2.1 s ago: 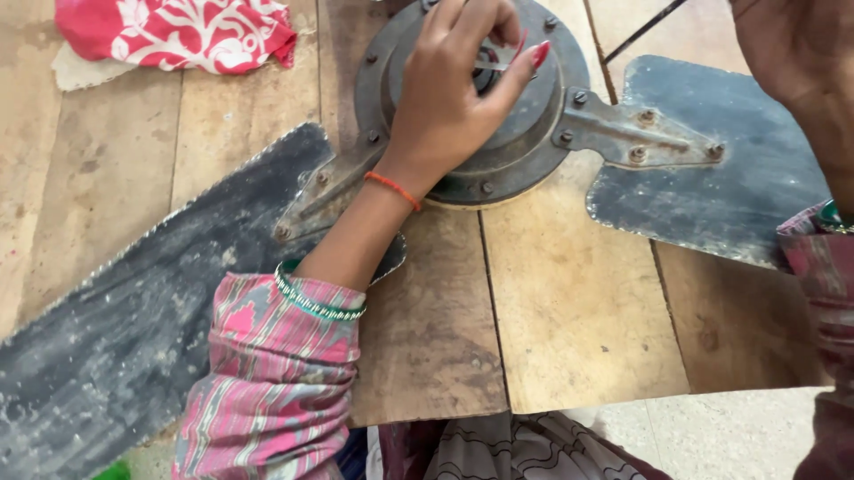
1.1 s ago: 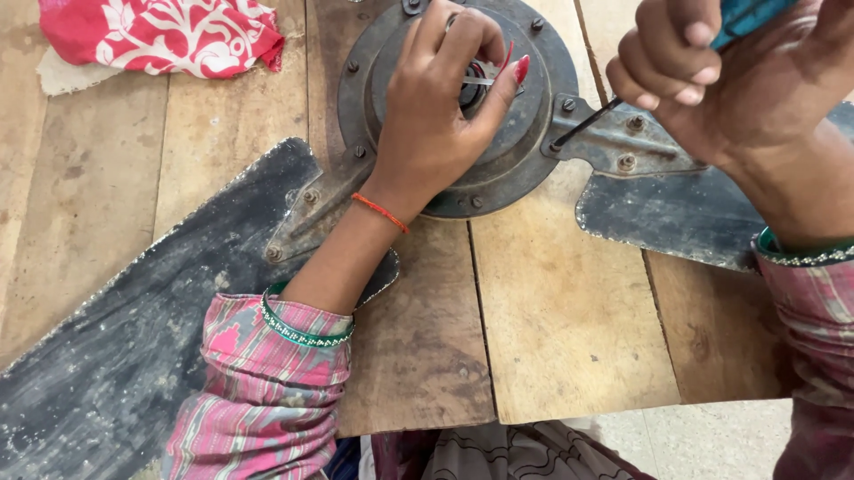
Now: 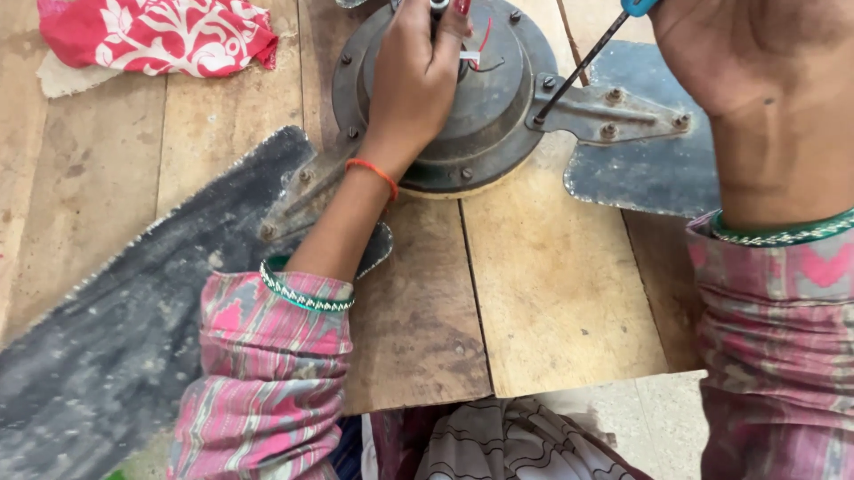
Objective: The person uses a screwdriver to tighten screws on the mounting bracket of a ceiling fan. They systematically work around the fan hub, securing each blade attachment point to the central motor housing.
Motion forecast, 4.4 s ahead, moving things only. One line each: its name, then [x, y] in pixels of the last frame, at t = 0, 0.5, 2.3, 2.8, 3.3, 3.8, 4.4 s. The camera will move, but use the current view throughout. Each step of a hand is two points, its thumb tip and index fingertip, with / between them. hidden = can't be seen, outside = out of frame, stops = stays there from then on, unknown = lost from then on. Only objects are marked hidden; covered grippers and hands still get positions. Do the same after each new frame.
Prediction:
blue-handled screwdriver: [622, 19] [600, 30] hidden [643, 102] [645, 97] stops
right hand: outside/[758, 10] outside/[665, 1] unknown

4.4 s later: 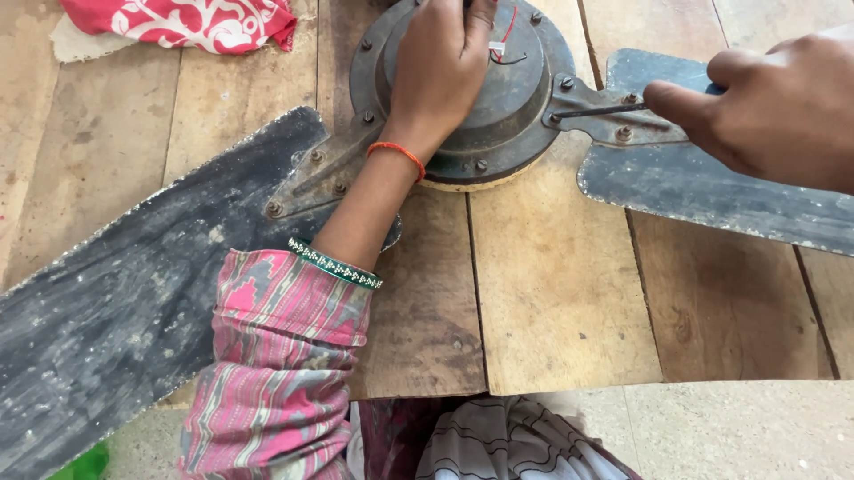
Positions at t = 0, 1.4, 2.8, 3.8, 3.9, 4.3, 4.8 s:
blue-handled screwdriver: [654, 105] [616, 126] [619, 86] [626, 83] [629, 74] [641, 27] [578, 61]
left hand: outside/[478, 9] [491, 14]/[481, 29] [488, 8]/[482, 21] outside outside/[455, 2] outside [485, 47]/[442, 9]
right hand: [670, 135]/[651, 91] [621, 149]/[687, 145] [671, 45]/[716, 52] [636, 84]/[670, 72] [636, 89]/[680, 75] [650, 44]/[682, 51] [572, 81]/[603, 56]

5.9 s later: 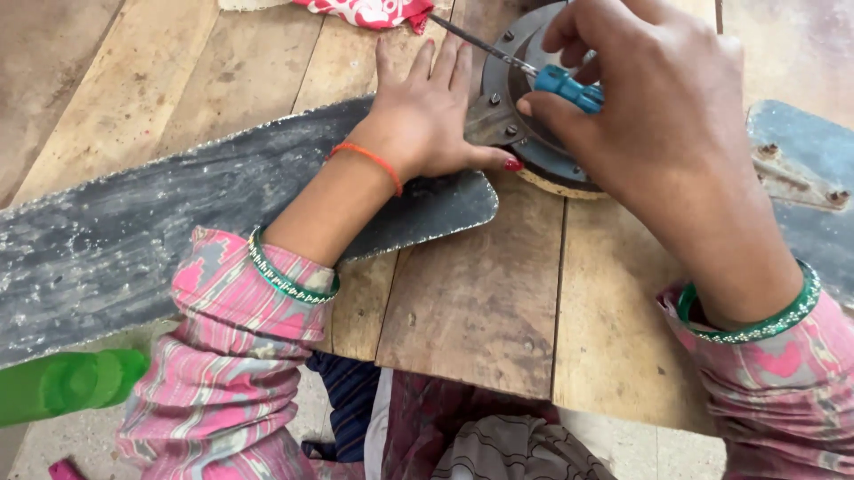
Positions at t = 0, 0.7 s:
blue-handled screwdriver: [531, 71] [537, 36]
left hand: [512, 167]/[465, 38] [503, 161]/[452, 84]
right hand: [541, 100]/[573, 53] [582, 14]/outside

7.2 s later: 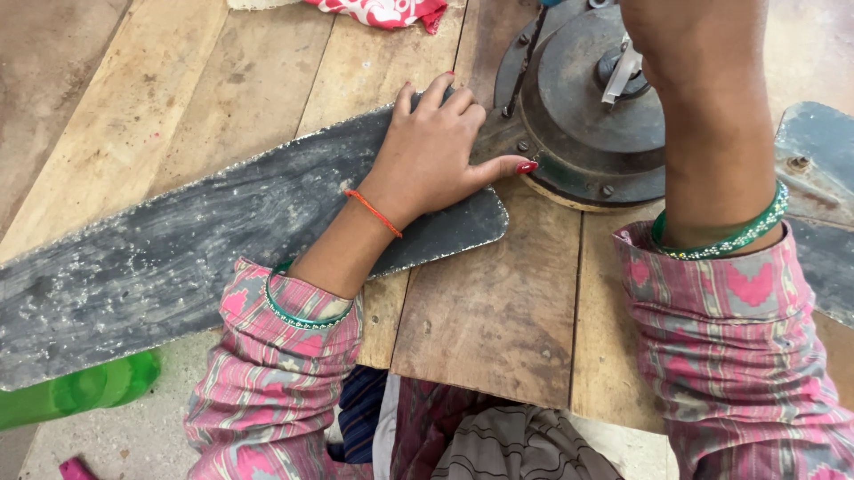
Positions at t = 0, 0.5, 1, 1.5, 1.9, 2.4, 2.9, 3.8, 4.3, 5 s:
blue-handled screwdriver: hidden hidden hidden [689, 45] [687, 54] [669, 75] [666, 65] [676, 42] [672, 90] [662, 110]
left hand: [525, 171]/[472, 114] [525, 170]/[474, 111] [523, 169]/[476, 103] [525, 170]/[485, 114] [524, 170]/[484, 115] [523, 169]/[482, 115] [521, 167]/[488, 107] [521, 172]/[476, 118] stops

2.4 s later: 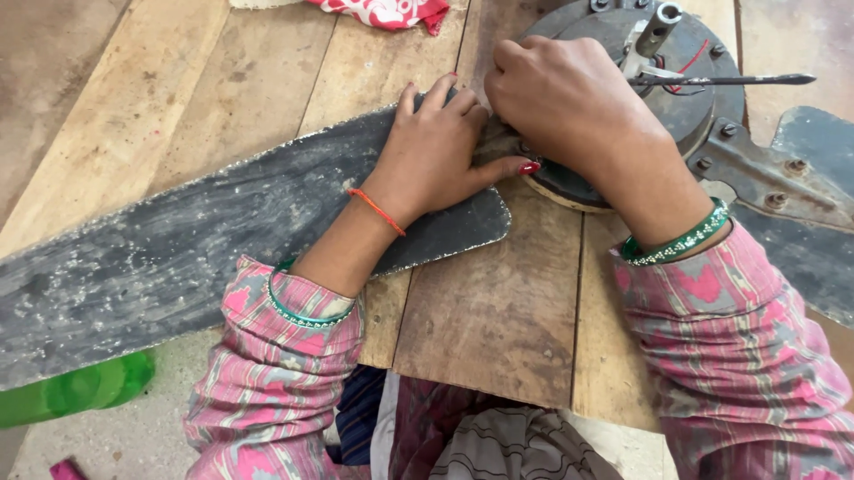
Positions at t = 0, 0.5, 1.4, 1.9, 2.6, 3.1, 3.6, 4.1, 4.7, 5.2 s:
blue-handled screwdriver: [667, 81] [664, 72] [674, 49] [670, 96] [660, 115] [666, 92] [663, 86] [671, 125] [667, 137] [657, 135]
left hand: [523, 172]/[483, 119] [522, 171]/[489, 111] [521, 176]/[477, 122] [522, 175]/[481, 124] [519, 174]/[482, 120] [530, 172]/[485, 126] [519, 155]/[479, 120] [519, 191]/[486, 124] [524, 179]/[495, 114] [520, 177]/[483, 114]
right hand: [521, 97]/[522, 97] [514, 105]/[511, 96] [514, 120]/[510, 96] [519, 109]/[527, 92] [530, 124]/[525, 97] [520, 105]/[521, 95] [519, 101]/[515, 93] [503, 117]/[523, 94] [508, 111]/[534, 91] [510, 105]/[523, 87]

